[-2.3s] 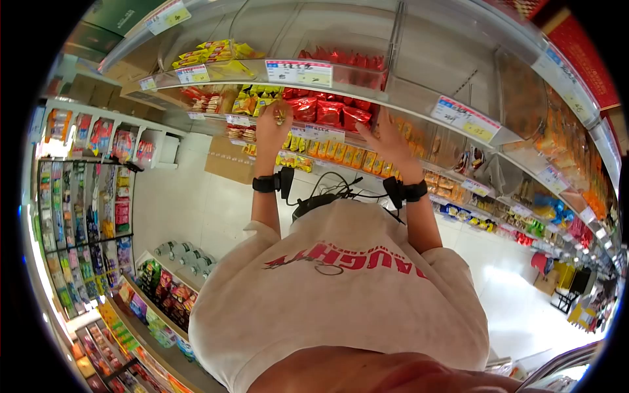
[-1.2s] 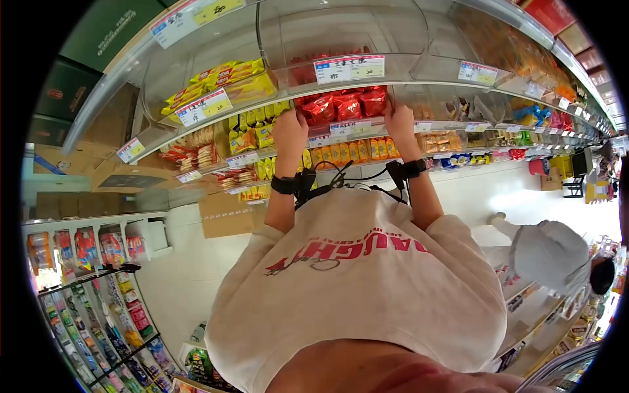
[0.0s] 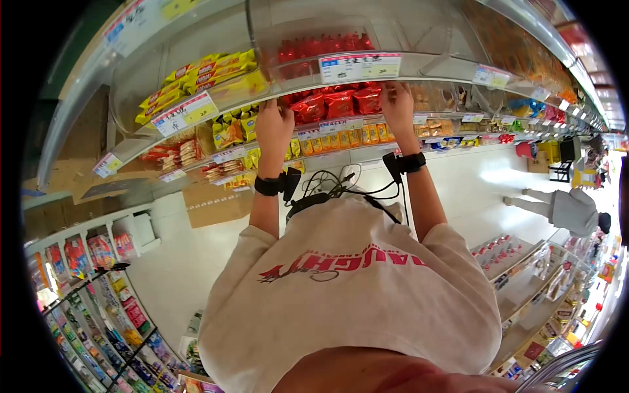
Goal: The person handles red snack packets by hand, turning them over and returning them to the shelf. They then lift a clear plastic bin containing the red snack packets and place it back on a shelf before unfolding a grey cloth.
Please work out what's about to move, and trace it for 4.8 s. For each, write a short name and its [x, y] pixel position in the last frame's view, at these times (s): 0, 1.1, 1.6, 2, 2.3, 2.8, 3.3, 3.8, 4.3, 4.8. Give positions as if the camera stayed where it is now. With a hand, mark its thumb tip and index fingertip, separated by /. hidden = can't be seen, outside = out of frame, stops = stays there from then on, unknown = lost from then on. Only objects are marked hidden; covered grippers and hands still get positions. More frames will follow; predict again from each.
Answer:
clear plastic bin of red snack packets: [332, 94] [331, 90] [336, 94] [340, 114] [342, 118] [343, 124] [341, 130] [338, 130] [341, 130] [339, 161]
left hand: [285, 107]/[280, 94] [281, 97]/[277, 87] [283, 107]/[276, 94] [288, 138]/[280, 117] [279, 140]/[275, 123] [280, 121]/[284, 111] [283, 129]/[295, 115] [270, 122]/[289, 114] [279, 117]/[301, 106] [274, 161]/[294, 144]
right hand: [384, 87]/[385, 82] [388, 69]/[382, 79] [398, 79]/[393, 94] [404, 115]/[406, 104] [403, 125]/[397, 123] [402, 128]/[402, 115] [420, 116]/[394, 101] [414, 118]/[394, 107] [408, 123]/[392, 107] [410, 160]/[392, 142]

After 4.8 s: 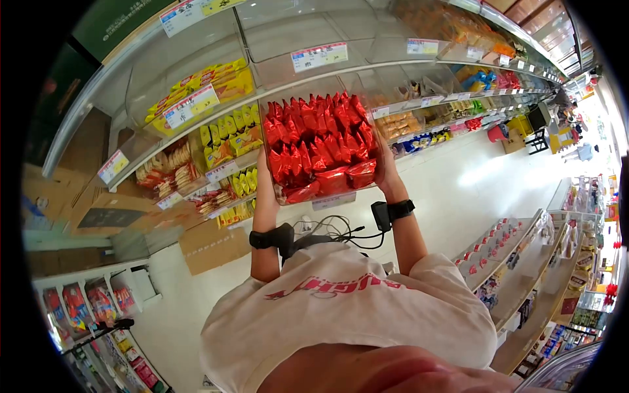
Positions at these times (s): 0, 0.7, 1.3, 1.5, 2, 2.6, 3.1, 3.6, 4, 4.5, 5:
clear plastic bin of red snack packets: [319, 143] [457, 196] [516, 182] [529, 174] [549, 144] [555, 97] [550, 85] [548, 81] stops
left hand: [264, 147]/[279, 137] [422, 181]/[426, 176] [505, 155]/[507, 161] [521, 147]/[523, 154] [545, 123]/[546, 129] [551, 86]/[548, 87] [551, 81]/[545, 78] [550, 82]/[543, 77] [550, 80]/[546, 73] [551, 77]/[546, 70] [551, 83]/[548, 73]
right hand: [378, 130]/[361, 124] [493, 203]/[477, 190] [532, 204]/[524, 195] [541, 198]/[534, 190] [558, 163]/[553, 156] [565, 107]/[560, 101] [554, 88]/[548, 83] [551, 83]/[546, 78] [555, 85]/[550, 79] stops

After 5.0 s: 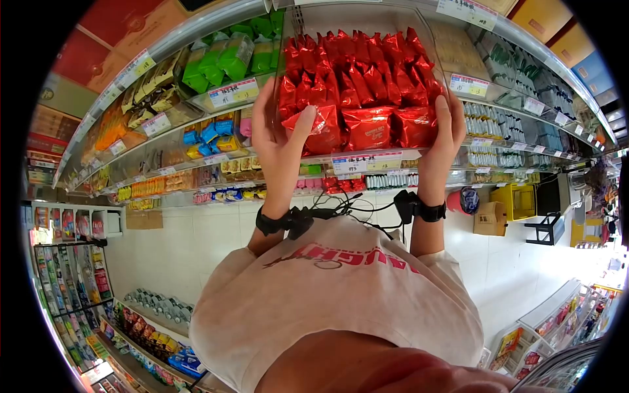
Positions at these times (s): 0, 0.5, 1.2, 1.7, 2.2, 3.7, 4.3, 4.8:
clear plastic bin of red snack packets: [360, 86] [359, 85] [362, 69] [361, 71] [357, 78] [357, 66] [350, 46] [332, 46]
left hand: [316, 113]/[272, 78] [306, 150]/[289, 123] [308, 109]/[301, 98] [301, 119]/[297, 98] [303, 124]/[295, 99] [302, 123]/[291, 89] [313, 101]/[284, 67] [308, 106]/[286, 67]
right hand: [443, 100]/[441, 88] [443, 89]/[444, 93] [411, 127]/[428, 114] [420, 134]/[413, 136] [423, 137]/[396, 141] [397, 125]/[384, 115] [410, 85]/[394, 84] [409, 80]/[392, 77]

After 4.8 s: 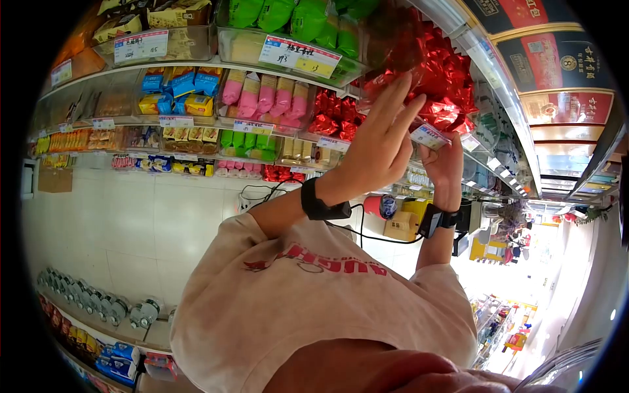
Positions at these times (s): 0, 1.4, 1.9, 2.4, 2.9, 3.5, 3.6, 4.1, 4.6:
left hand: [405, 132]/[428, 96] [372, 137]/[390, 126] [389, 132]/[408, 121] [433, 99]/[451, 83] [434, 85]/[448, 73] [437, 86]/[444, 71] [432, 86]/[437, 71] [395, 161]/[401, 144] [280, 199]/[281, 185]
right hand: [446, 130]/[433, 120] [441, 109]/[426, 104] [425, 125]/[413, 126] [446, 134]/[448, 128] [440, 127]/[460, 110] [442, 130]/[458, 115] [442, 129]/[458, 114] [420, 124]/[444, 104] [417, 118]/[442, 97]

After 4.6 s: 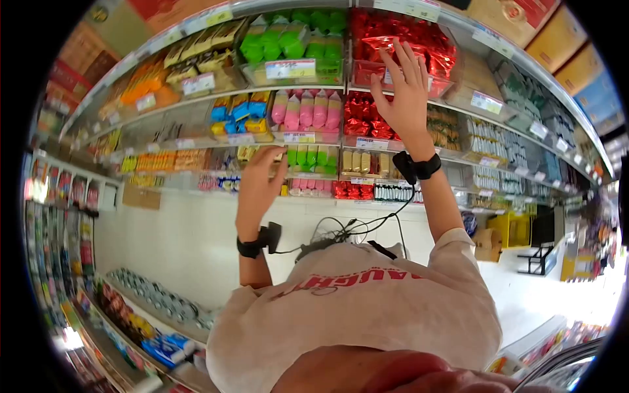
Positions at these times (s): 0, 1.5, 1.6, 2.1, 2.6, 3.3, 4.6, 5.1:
grey cloth: hidden hidden hidden [164, 130] [123, 139] [115, 204] [176, 335] [172, 344]
left hand: [285, 160]/[284, 150] [167, 324]/[169, 321] [153, 312]/[155, 309] [104, 207]/[106, 205] [115, 154]/[117, 150] [119, 201]/[120, 199] [179, 334]/[185, 339] [171, 346]/[177, 351]
right hand: [375, 77]/[382, 50] [155, 171]/[155, 164] [152, 160]/[149, 150] [162, 144]/[162, 140] [122, 150]/[120, 144] [113, 210]/[113, 208] [171, 338]/[176, 344] [170, 341]/[174, 346]

